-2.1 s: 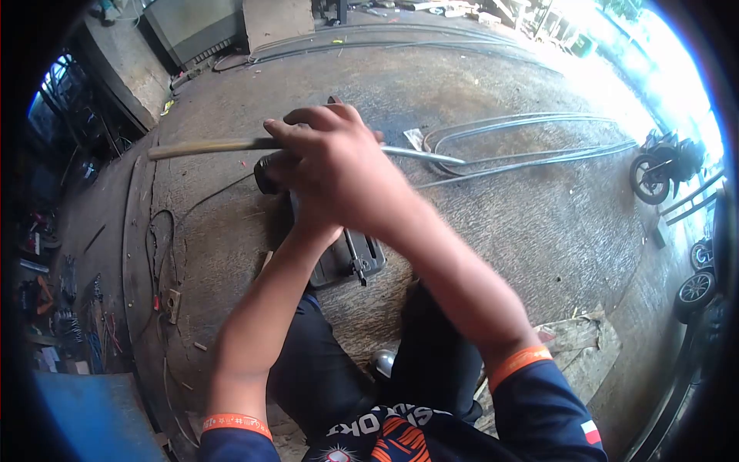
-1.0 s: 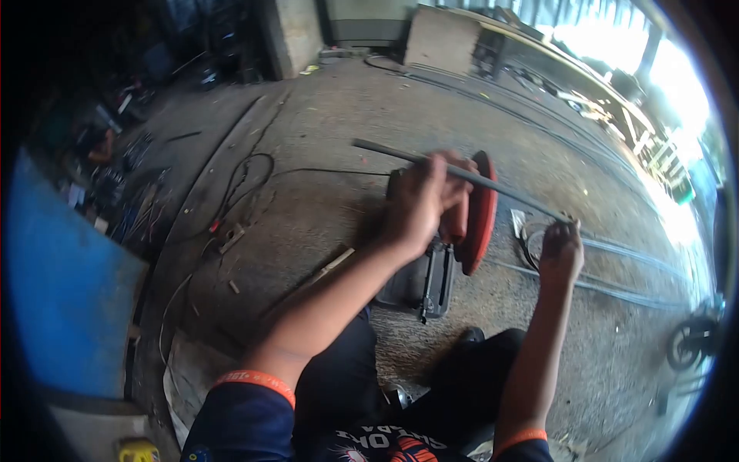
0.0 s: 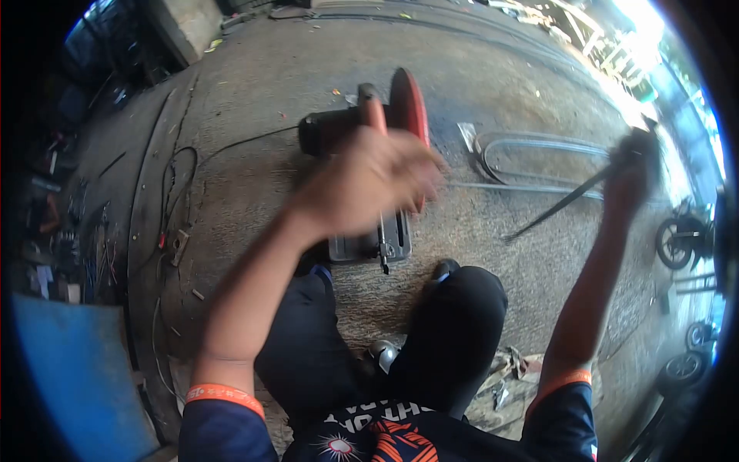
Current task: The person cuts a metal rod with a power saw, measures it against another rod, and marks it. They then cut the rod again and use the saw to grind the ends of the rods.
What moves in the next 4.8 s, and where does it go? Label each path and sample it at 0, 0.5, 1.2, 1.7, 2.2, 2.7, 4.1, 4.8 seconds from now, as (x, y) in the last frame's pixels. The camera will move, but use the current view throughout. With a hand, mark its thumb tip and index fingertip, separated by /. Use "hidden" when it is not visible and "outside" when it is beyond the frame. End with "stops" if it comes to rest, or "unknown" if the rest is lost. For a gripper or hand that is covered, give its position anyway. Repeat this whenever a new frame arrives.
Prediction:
short metal rod: (591, 184) (461, 234) (444, 230) (443, 230) (453, 228) stops
red chop saw: (375, 133) (389, 147) (382, 152) stops
left hand: (429, 176)/(438, 172) (390, 119)/(382, 120) (391, 118)/(377, 116) stops
right hand: (629, 140)/(621, 135) (446, 215)/(439, 225) (422, 206)/(415, 218) (422, 209)/(420, 212) (427, 206)/(425, 204) (429, 205)/(426, 213) (430, 205)/(430, 213) (429, 207)/(426, 205)

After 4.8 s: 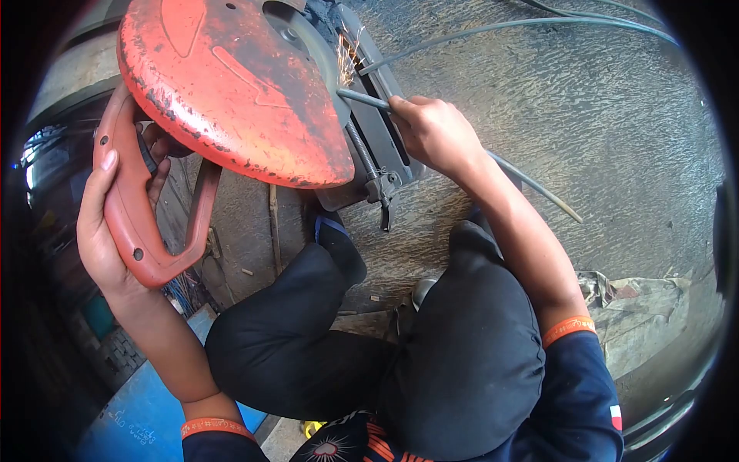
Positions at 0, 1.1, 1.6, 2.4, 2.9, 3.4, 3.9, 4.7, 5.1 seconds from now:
short metal rod: (466, 142) (452, 142) (466, 149) (493, 54) (476, 32) (485, 37) (496, 49) outside (91, 390)
red chop saw: (236, 100) (236, 101) (235, 100) (237, 99) (236, 101) (236, 99) (240, 96) (247, 69) (247, 69)
left hand: (104, 151)/(130, 121) (109, 152)/(134, 124) (107, 153)/(133, 126) (114, 153)/(136, 125) (110, 154)/(135, 126) (108, 150)/(132, 124) (110, 153)/(132, 122) (282, 449)/(269, 412) (78, 395)/(84, 389)
right hand: (400, 118)/(398, 112) (402, 126)/(400, 118) (410, 124)/(392, 104) (421, 60)/(394, 54) (406, 53)/(377, 56) (412, 58)/(380, 59) (410, 73)/(393, 75) outside/(117, 448) (150, 444)/(136, 438)

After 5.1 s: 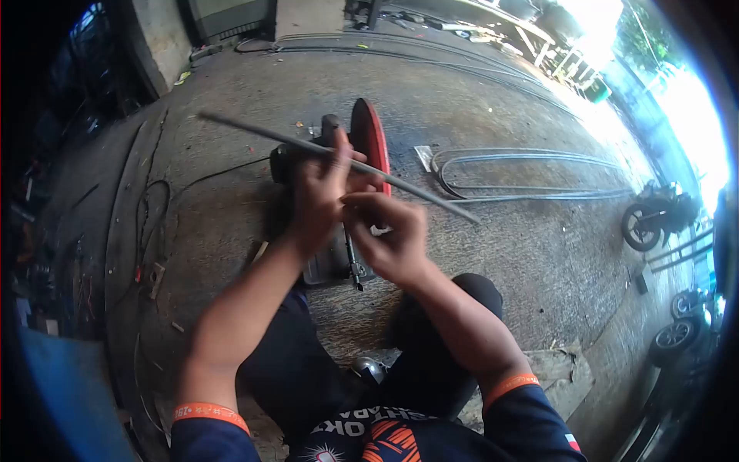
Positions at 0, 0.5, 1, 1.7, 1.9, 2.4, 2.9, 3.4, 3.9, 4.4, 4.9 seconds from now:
short metal rod: (343, 159) (322, 143) (169, 205) (150, 351) (176, 348) (200, 374) (206, 387) stops
short metal rod: hidden hidden hidden (196, 408) (217, 382) (210, 390) (209, 391) (203, 391) stops
left hand: (343, 146)/(360, 155) (267, 131)/(285, 137) (170, 191)/(184, 187) (142, 360)/(147, 358) (205, 377)/(208, 385) (201, 386)/(204, 394) (205, 390)/(205, 395) stops
right hand: (352, 209)/(346, 197) (391, 147)/(382, 141) (248, 198)/(235, 185) (163, 356)/(158, 351) (191, 356)/(189, 349) (211, 377)/(211, 372) (215, 388)/(213, 383) stops

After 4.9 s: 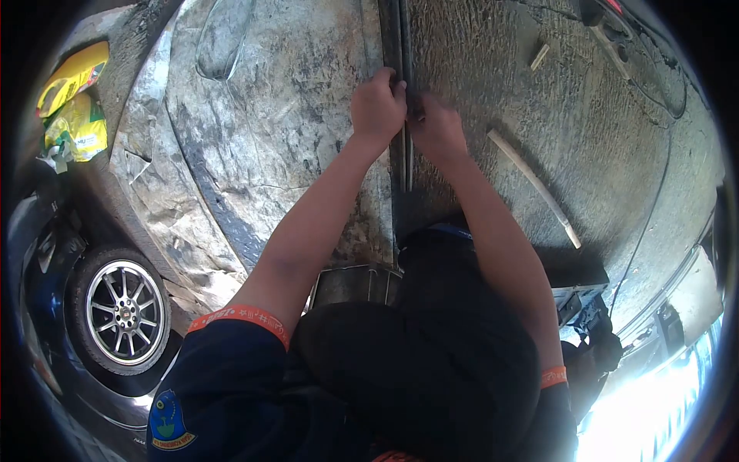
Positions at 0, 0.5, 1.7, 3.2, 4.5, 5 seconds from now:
short metal rod: (410, 83) (410, 84) (493, 81) (590, 401) (588, 391) (588, 385)
right hand: (412, 116)/(416, 100) (413, 116)/(417, 101) (504, 105)/(495, 95) (488, 331)/(492, 329) (490, 342)/(491, 337) (498, 337)/(493, 329)

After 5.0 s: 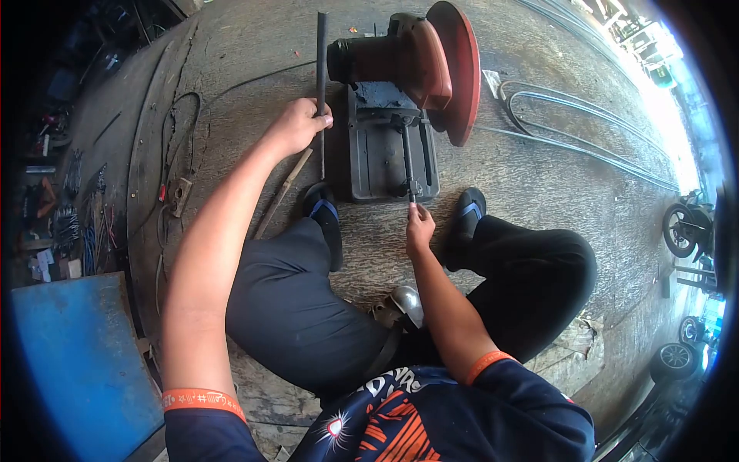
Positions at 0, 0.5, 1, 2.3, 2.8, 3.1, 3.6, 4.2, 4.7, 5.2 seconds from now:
red chop saw: (411, 72) (411, 72) (411, 72) (411, 72) (411, 72) (411, 72) (411, 72) (411, 72) (415, 53) (417, 40)
right hand: (409, 205)/(417, 205) (388, 219)/(402, 216) (350, 250)/(351, 247) (345, 257)/(344, 261) (389, 216)/(402, 213) (378, 220)/(397, 216) (356, 241)/(365, 237) (432, 193)/(433, 192) (465, 67)/(472, 71) (504, 101)/(501, 101)

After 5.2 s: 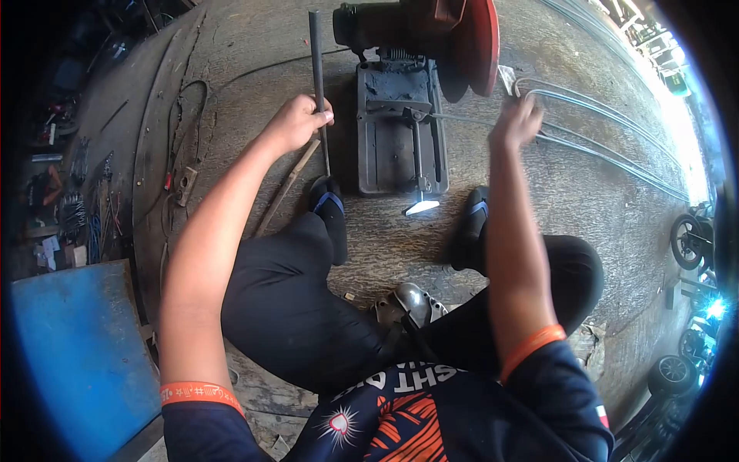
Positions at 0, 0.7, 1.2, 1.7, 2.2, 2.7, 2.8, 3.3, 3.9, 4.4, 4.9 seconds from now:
short metal rod: (320, 102) (307, 107) (307, 108) (304, 101) (303, 108) (316, 102) (319, 101) (292, 112) (292, 111) stops
long bent steel rod: (583, 150) (583, 150) (583, 150) (576, 124) (546, 109) (539, 101) (537, 95) (536, 113) (527, 106) (521, 109) (506, 95)
left hand: (329, 116)/(330, 120) (318, 115)/(318, 120) (317, 118)/(317, 123) (315, 108)/(316, 112) (314, 113)/(316, 117) (326, 107)/(327, 113) (329, 106)/(330, 112) (304, 117)/(306, 122) (304, 116)/(306, 121) (297, 112)/(299, 116) (261, 95)/(267, 98)
right hand: (519, 100)/(516, 101) (399, 220)/(414, 214) (388, 225)/(394, 224) (508, 128)/(505, 128) (491, 125)/(491, 125) (465, 121)/(464, 122) (463, 117)/(461, 114) (499, 129)/(503, 129) (492, 123)/(491, 124) (479, 128)/(478, 124) (470, 125)/(468, 112)

